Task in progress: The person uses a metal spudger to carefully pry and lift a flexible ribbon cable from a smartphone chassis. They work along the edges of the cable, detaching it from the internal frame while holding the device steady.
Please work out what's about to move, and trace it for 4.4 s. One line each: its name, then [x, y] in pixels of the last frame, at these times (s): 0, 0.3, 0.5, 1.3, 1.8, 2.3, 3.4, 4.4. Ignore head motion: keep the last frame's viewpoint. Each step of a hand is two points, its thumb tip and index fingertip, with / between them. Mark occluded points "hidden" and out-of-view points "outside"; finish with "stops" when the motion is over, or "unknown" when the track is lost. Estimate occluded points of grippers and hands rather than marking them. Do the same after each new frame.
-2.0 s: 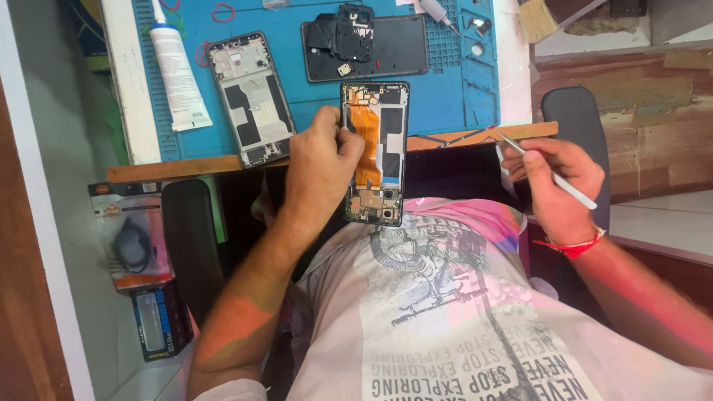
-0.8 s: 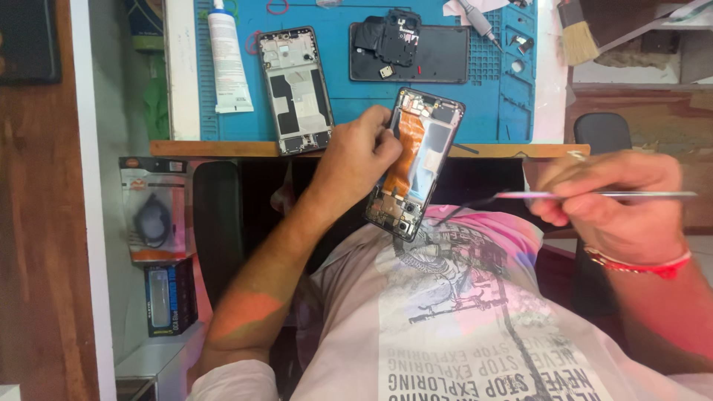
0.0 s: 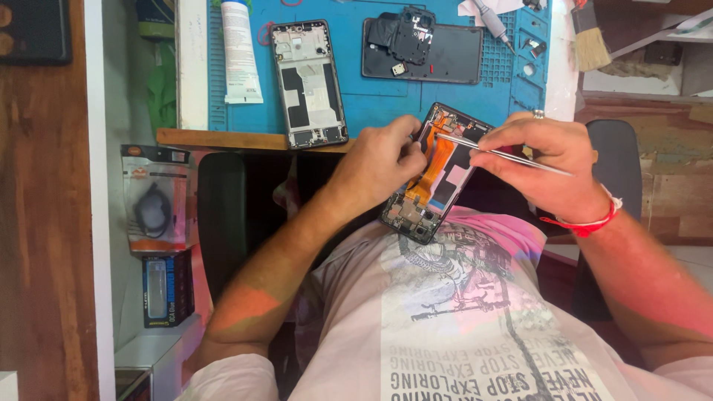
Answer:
open smartphone chassis with orange ribbon cable: [437, 173] [437, 170] [438, 169] [429, 141] [430, 136] [428, 131] [423, 122] [412, 155]
metal tweezers (spudger tool): [504, 155] [507, 150] [538, 154] [450, 190] [451, 188] [494, 186] [442, 179] [469, 208]
thin black strip: [435, 151] [442, 147] [444, 143] [422, 133] [422, 133] [417, 133] hidden [404, 159]
left hand: [419, 147]/[415, 135] [422, 145]/[415, 137] [422, 144]/[415, 132] [407, 138]/[393, 133] [412, 137]/[393, 130] [400, 126]/[388, 119] [404, 130]/[386, 126] [388, 158]/[374, 157]
right hand: [478, 162]/[486, 145] [484, 157]/[490, 139] [510, 152]/[519, 135] [442, 188]/[449, 170] [439, 182]/[443, 165] [478, 177]/[487, 163] [430, 174]/[434, 158] [455, 200]/[462, 187]

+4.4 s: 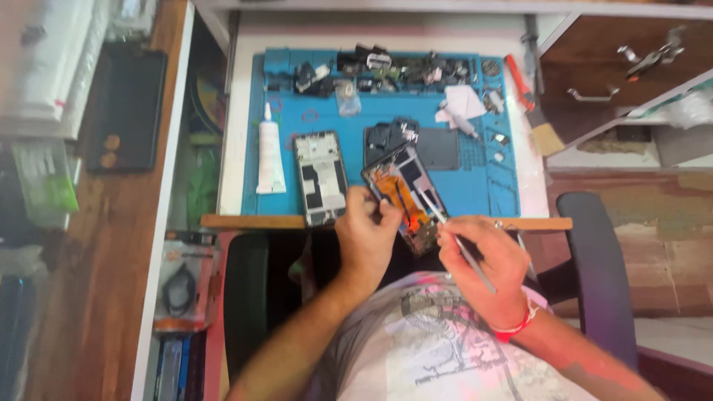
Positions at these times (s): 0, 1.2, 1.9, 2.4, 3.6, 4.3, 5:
open smartphone chassis with orange ribbon cable: [408, 197] [407, 147] [436, 166] [415, 156] [426, 148] [427, 148] [431, 155]
metal tweezers (spudger tool): [458, 242] [418, 204] [456, 208] [477, 200] [459, 215] [435, 227] [418, 234]
thin black strip: [401, 202] [390, 165] [398, 172] [404, 176] [410, 171] [412, 173] [415, 176]
left hand: [388, 201]/[375, 200] [391, 171]/[377, 170] [416, 185]/[402, 172] [391, 172]/[390, 168] [398, 176]/[398, 158] [403, 180]/[398, 164] [396, 185]/[390, 150]
right hand: [446, 235]/[450, 223] [408, 203]/[411, 188] [452, 213]/[458, 199] [467, 200]/[471, 189] [421, 211]/[436, 186] [408, 221]/[416, 198] [391, 232]/[409, 212]

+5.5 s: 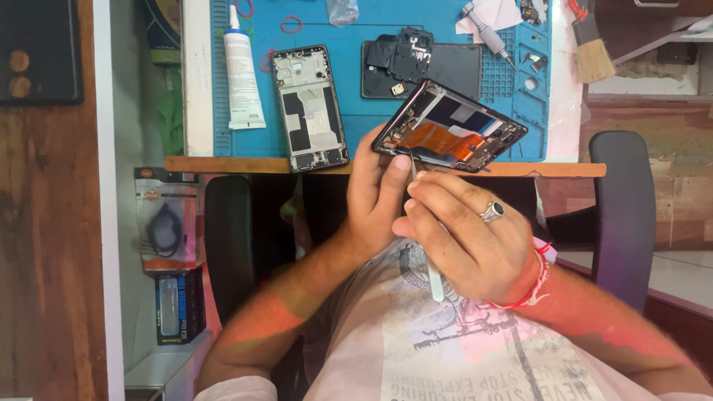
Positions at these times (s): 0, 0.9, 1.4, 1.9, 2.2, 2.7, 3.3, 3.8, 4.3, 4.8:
open smartphone chassis with orange ribbon cable: [450, 129] [449, 145] [437, 165] [435, 165] [437, 163] [434, 161] [412, 175] [401, 179] [417, 131] [436, 121]
metal tweezers (spudger tool): [424, 227] [412, 235] [406, 239] [416, 243] [413, 238] [405, 243] [487, 235] [501, 189] [490, 160] [482, 169]
thin black strip: [427, 154] [427, 167] [410, 175] [412, 176] [416, 176] [414, 176] hidden hidden hidden hidden
left hand: [402, 160]/[402, 123] [397, 157]/[400, 130] [391, 158]/[403, 132] [386, 148]/[401, 124] [388, 146]/[404, 124] [387, 155]/[391, 126] [375, 159]/[380, 132] [370, 184]/[363, 167] [389, 139]/[373, 107] [391, 139]/[410, 87]
right hand: [394, 220]/[417, 201] [389, 227]/[406, 213] [400, 232]/[396, 216] [391, 236]/[407, 222] [396, 232]/[409, 224] [408, 244]/[400, 229] [455, 234]/[459, 220] [489, 192]/[477, 183] [472, 160]/[472, 152] [456, 178]/[459, 159]

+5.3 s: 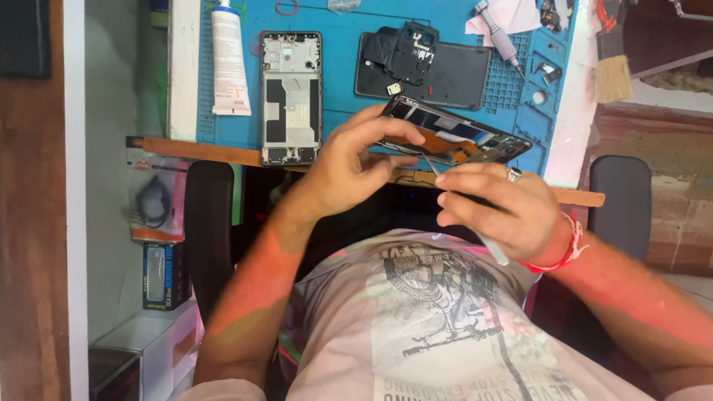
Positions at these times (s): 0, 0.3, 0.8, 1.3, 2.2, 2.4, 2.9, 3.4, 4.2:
metal tweezers (spudger tool): [466, 209] [447, 214] [448, 216] [444, 216] [438, 210] [435, 216] [445, 205] [475, 233] [461, 171]
left hand: [388, 162]/[419, 140] [397, 163]/[418, 147] [391, 160]/[416, 149] [391, 159]/[413, 150] [389, 155]/[414, 151] [392, 157]/[412, 150] [393, 156]/[405, 143] [393, 155]/[402, 142] [406, 156]/[421, 134]
right hand: [439, 222]/[445, 199] [426, 215]/[435, 201] [431, 213]/[437, 201] [429, 212]/[434, 200] [432, 210]/[431, 203] [436, 214]/[429, 203] [453, 209]/[440, 201] [456, 248]/[467, 237] [461, 186]/[454, 175]

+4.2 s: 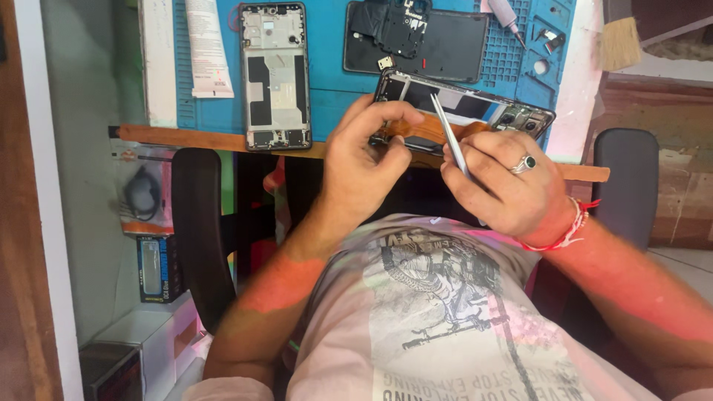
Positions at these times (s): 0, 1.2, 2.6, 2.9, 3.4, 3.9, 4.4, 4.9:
metal tweezers (spudger tool): [458, 157] [474, 156] [483, 152] [493, 149] [462, 170] [473, 167] [478, 170] [464, 173]
thin black strip: [423, 141] [423, 141] [426, 139] [434, 126] [424, 141] [423, 143] [425, 144] hidden
left hand: [399, 141]/[415, 117] [397, 141]/[416, 113] [389, 144]/[411, 120] [390, 149]/[410, 121] stops
right hand: [458, 173]/[450, 162] [471, 168]/[467, 164] [481, 162]/[475, 158] [479, 157]/[479, 157] [469, 172]/[460, 174] [478, 164]/[471, 170] [479, 165]/[480, 175] [478, 168]/[474, 176]

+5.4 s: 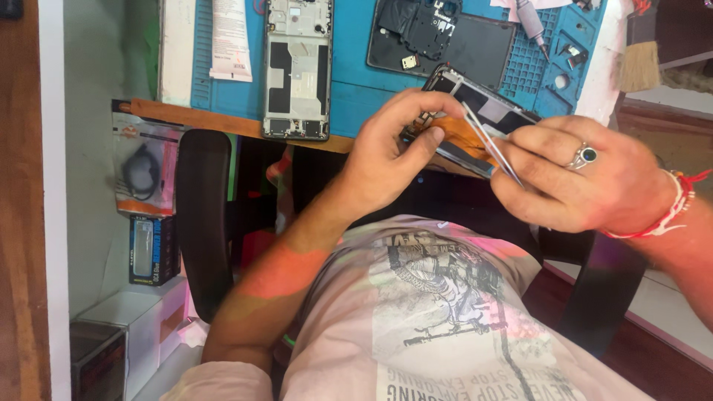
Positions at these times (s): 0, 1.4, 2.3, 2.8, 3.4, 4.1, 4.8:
metal tweezers (spudger tool): [501, 159] [486, 188] [496, 188] [502, 189] [487, 186] [485, 186] [504, 193]
left hand: [437, 131]/[455, 109] [422, 125]/[454, 94] [420, 118]/[453, 89] [419, 118]/[449, 86] [420, 121]/[451, 89] [423, 121]/[453, 90] [418, 140]/[454, 104]
right hand: [517, 162]/[503, 168] [467, 199]/[476, 169] [472, 201]/[489, 169] [484, 191]/[492, 173] [471, 184]/[478, 170] [466, 186]/[477, 170] [478, 202]/[492, 176]

